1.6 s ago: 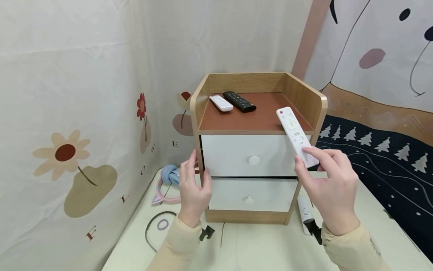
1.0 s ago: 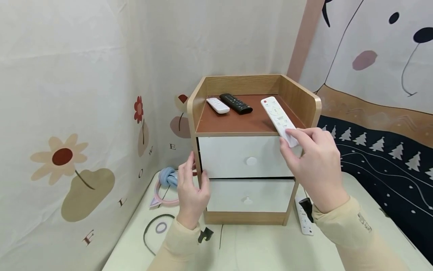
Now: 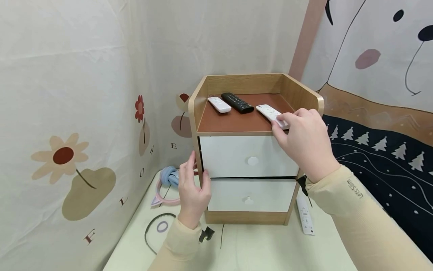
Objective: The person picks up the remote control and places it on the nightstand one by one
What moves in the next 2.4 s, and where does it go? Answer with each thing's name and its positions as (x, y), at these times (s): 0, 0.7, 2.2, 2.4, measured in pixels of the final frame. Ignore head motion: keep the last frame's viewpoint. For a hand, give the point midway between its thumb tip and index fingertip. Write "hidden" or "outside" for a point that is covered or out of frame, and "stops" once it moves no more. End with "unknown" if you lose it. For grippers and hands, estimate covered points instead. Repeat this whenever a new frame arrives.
white remote control: (273, 116) (263, 110) (252, 102) (252, 102)
right hand: (273, 122) (261, 115) (249, 106) (249, 106)

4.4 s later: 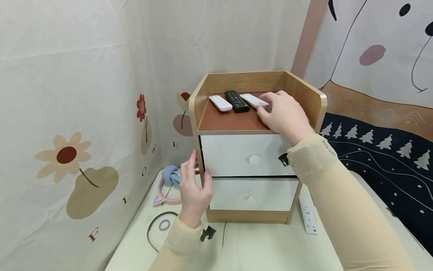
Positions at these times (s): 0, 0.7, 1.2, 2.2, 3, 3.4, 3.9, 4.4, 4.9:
right hand: (254, 102) (257, 106) (262, 117) (295, 164) (308, 193) (307, 198) (303, 204) (302, 210) (300, 218)

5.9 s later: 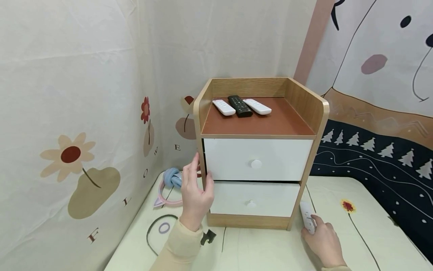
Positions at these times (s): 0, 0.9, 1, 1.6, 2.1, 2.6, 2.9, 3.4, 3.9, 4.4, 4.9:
white remote control: (308, 218) (316, 198) (317, 194) (334, 176) (321, 173) (314, 166) (312, 160) (307, 144) (300, 130) (294, 126) (293, 125)
right hand: (305, 224) (311, 206) (312, 205) (325, 194) (315, 192) (309, 185) (307, 179) (304, 163) (296, 147) (291, 139) (289, 133)

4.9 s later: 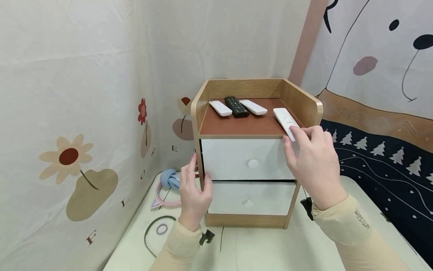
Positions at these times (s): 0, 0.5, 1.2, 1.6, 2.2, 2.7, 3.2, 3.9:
white remote control: (288, 125) (284, 121) (277, 115) (274, 111) (270, 106) stops
right hand: (284, 133) (283, 129) (275, 127) (274, 124) (270, 117) (266, 113) stops

